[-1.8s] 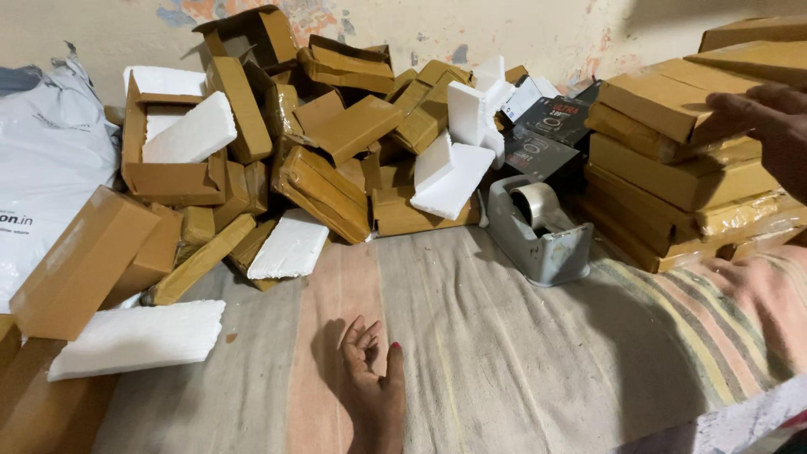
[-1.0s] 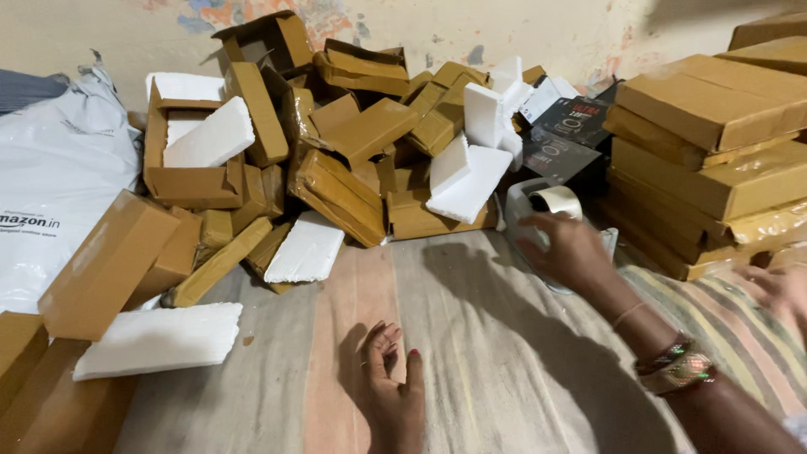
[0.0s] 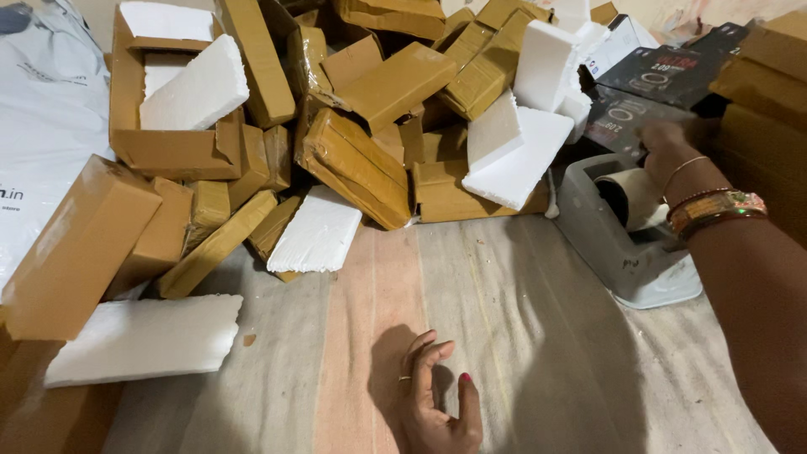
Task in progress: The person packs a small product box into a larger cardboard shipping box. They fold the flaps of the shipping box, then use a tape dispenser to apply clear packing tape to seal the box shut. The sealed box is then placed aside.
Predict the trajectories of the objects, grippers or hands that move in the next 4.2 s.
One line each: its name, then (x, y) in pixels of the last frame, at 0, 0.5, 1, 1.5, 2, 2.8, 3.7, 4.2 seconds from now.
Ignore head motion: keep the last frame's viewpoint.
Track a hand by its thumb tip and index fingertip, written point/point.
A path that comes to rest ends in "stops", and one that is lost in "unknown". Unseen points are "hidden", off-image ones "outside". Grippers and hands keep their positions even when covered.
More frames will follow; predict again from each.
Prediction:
black ULTRA smartwatch box: (634, 126) (617, 99) (471, 300) (456, 293) (530, 174) (495, 364) (465, 291) (468, 298)
black ULTRA smartwatch box: hidden hidden hidden (460, 331) (455, 297) (482, 323) stops
left hand: (459, 381)/(444, 351) (462, 378)/(451, 354) (453, 370)/(429, 350) (409, 336)/(400, 316) (412, 310)/(397, 300) (407, 312)/(424, 293) (425, 311)/(423, 290) (382, 312)/(382, 287)
right hand: (633, 116)/(641, 132) (613, 96)/(643, 91) (533, 246)/(531, 243) (515, 348)/(486, 260) (610, 213)/(552, 213) (526, 252)/(524, 250) (568, 224)/(561, 221) (542, 254)/(536, 239)

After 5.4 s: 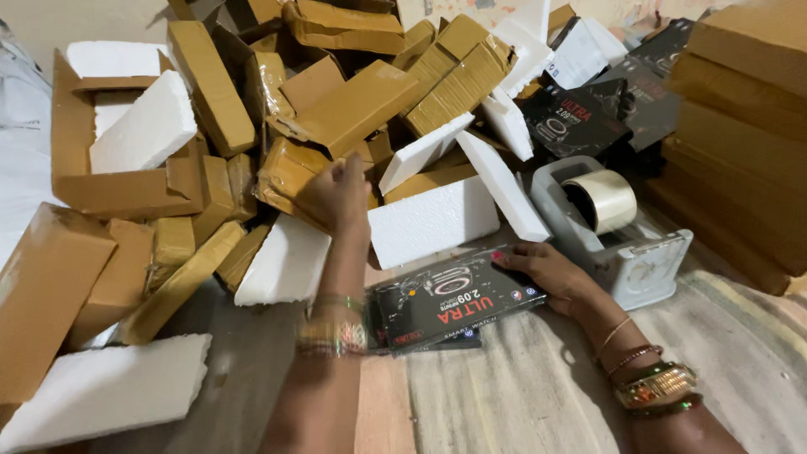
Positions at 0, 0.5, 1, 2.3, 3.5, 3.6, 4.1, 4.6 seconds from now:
black ULTRA smartwatch box: (456, 298) (456, 304) (473, 289) (517, 396) (508, 343) (507, 340) (472, 329) (464, 327)
flat brown cardboard shipping box: (354, 107) (347, 109) (348, 352) (326, 401) (390, 343) (396, 341) (384, 339) (378, 349)
left hand: (355, 159)/(360, 173) (287, 121)/(301, 127) (403, 369)/(393, 336) (401, 402)/(377, 359) (317, 319)/(291, 303) (327, 324)/(318, 312) (315, 325)/(308, 314) (310, 327)/(306, 328)
right hand: (499, 257)/(499, 256) (495, 262)/(490, 264) (506, 256)/(498, 251) (574, 352)/(563, 332) (559, 323)/(571, 308) (532, 305)/(552, 297) (490, 333)/(488, 318) (476, 345)/(472, 334)

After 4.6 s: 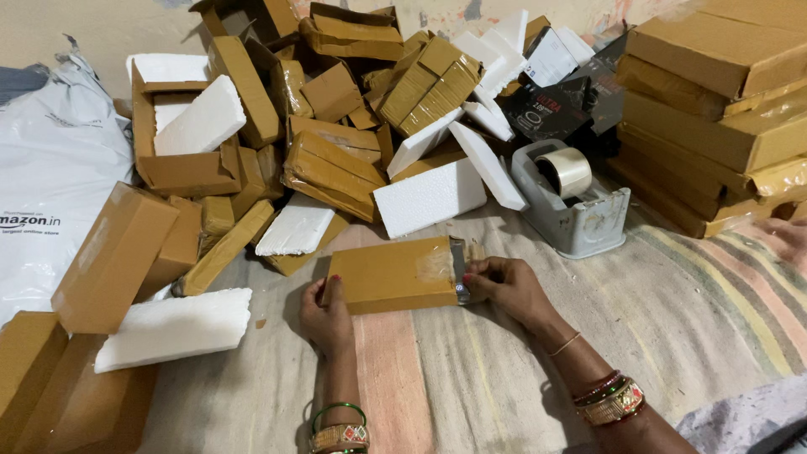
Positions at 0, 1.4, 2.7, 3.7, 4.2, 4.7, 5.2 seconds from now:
black ULTRA smartwatch box: (459, 271) (470, 259) hidden hidden hidden hidden hidden
flat brown cardboard shipping box: (392, 275) (398, 266) (403, 290) (403, 297) stops
left hand: (334, 278)/(330, 281) (334, 283)/(330, 273) (491, 313)/(462, 207) (479, 313)/(454, 228) (477, 314)/(463, 239) stops
right hand: (468, 279)/(466, 276) (475, 267)/(479, 278) (500, 251)/(495, 249) (481, 272)/(487, 256) (475, 276)/(480, 265) (480, 292)/(473, 265) (479, 288)/(471, 272)

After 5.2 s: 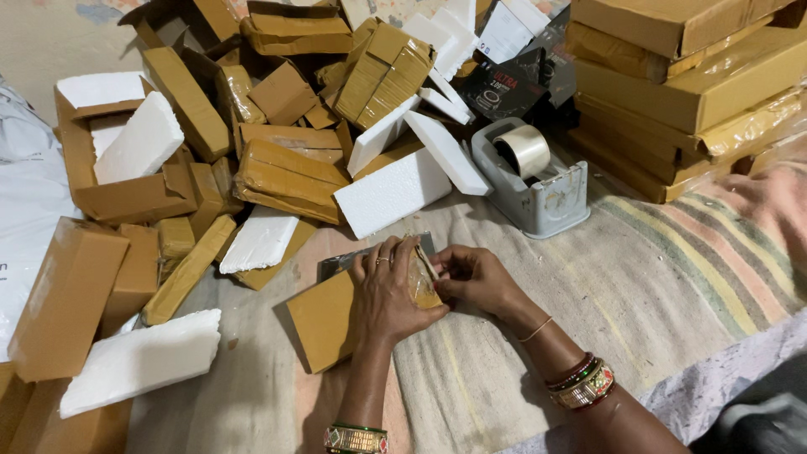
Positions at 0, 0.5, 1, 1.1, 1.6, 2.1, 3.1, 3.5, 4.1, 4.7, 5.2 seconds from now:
flat brown cardboard shipping box: (361, 306) (362, 305) (362, 308) (361, 309) (361, 308) (360, 307) (362, 306) (361, 305) (362, 304) (380, 302) (380, 313)
strip of clear packing tape: hidden hidden hidden hidden (551, 166) (565, 166) (568, 175) (565, 185) (570, 194) (556, 209) (379, 246)
left hand: (442, 313)/(413, 239) (438, 310)/(425, 255) (443, 313)/(423, 259) (448, 311)/(423, 258) (447, 309)/(423, 258) (446, 308)/(423, 257) (446, 311)/(425, 258) (446, 309)/(425, 257) (446, 311)/(423, 259) (448, 252)/(368, 213) (386, 283)/(367, 230)
right hand: (437, 286)/(429, 269) (434, 284)/(426, 272) (501, 230)/(505, 221) (537, 197)/(556, 184) (555, 161)/(548, 165) (587, 161)/(574, 156) (579, 172)/(576, 182) (578, 182)/(578, 185) (573, 192)/(574, 194) (571, 197)/(564, 197) (394, 243)/(397, 234)

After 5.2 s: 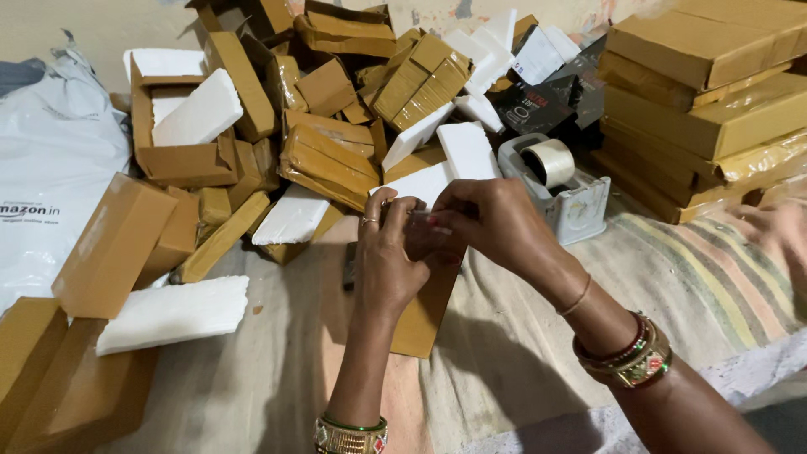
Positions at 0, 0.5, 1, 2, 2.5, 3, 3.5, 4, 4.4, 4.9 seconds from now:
flat brown cardboard shipping box: (416, 285) (414, 289) (408, 288) (386, 300) (390, 297) (412, 260) (429, 288) (417, 284) (423, 275) (431, 269)
strip of clear packing tape: (425, 222) (421, 219) (425, 220) (375, 242) (391, 232) hidden hidden hidden hidden hidden
left hand: (423, 259)/(414, 208) (427, 255)/(419, 210) (441, 260)/(394, 204) (360, 247)/(359, 230) (357, 238)/(364, 226) (335, 270)/(334, 246) (366, 299)/(357, 288) (373, 283)/(362, 266) (379, 281)/(364, 259) (378, 318)/(397, 286)
right hand: (440, 220)/(442, 214) (428, 227)/(464, 145) (459, 217)/(517, 169) (378, 244)/(373, 233) (416, 241)/(421, 238) (381, 268)/(384, 264) (408, 321)/(398, 280) (452, 258)/(462, 223) (469, 242)/(487, 211) (490, 243)/(487, 226)

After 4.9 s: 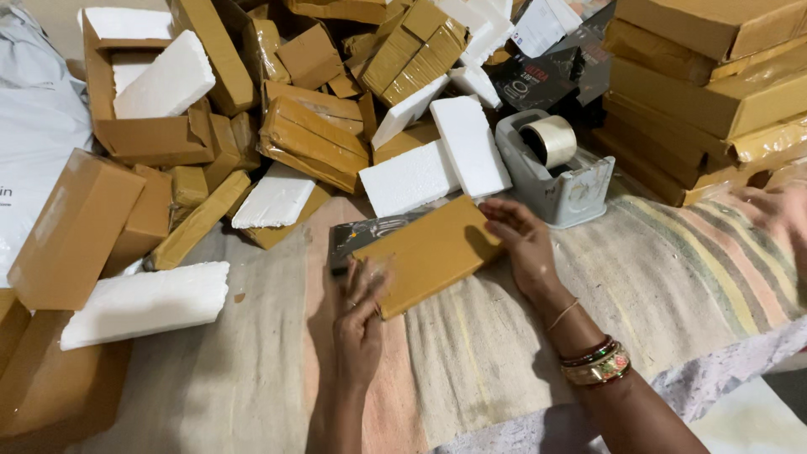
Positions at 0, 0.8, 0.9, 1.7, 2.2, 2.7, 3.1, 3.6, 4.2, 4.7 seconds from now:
black ULTRA smartwatch box: (376, 236) (376, 236) (376, 236) (376, 236) (376, 236) (356, 243) (403, 157) (434, 146) (366, 220) (380, 244)
left hand: (371, 310)/(392, 276) (377, 301)/(326, 268) (377, 299)/(324, 268) (377, 307)/(347, 274) (376, 308)/(357, 278) (377, 306)/(366, 281) (373, 305)/(362, 279) (373, 306)/(360, 279) (373, 305)/(360, 279) (364, 299)/(367, 292)
right hand: (491, 229)/(487, 211) (460, 225)/(459, 224) (464, 217)/(461, 215) (689, 126)/(710, 105) (525, 172)/(533, 132) (419, 281)/(404, 221) (490, 169)/(427, 187) (515, 166)/(446, 169) (417, 267)/(402, 209) (429, 244)/(424, 235)

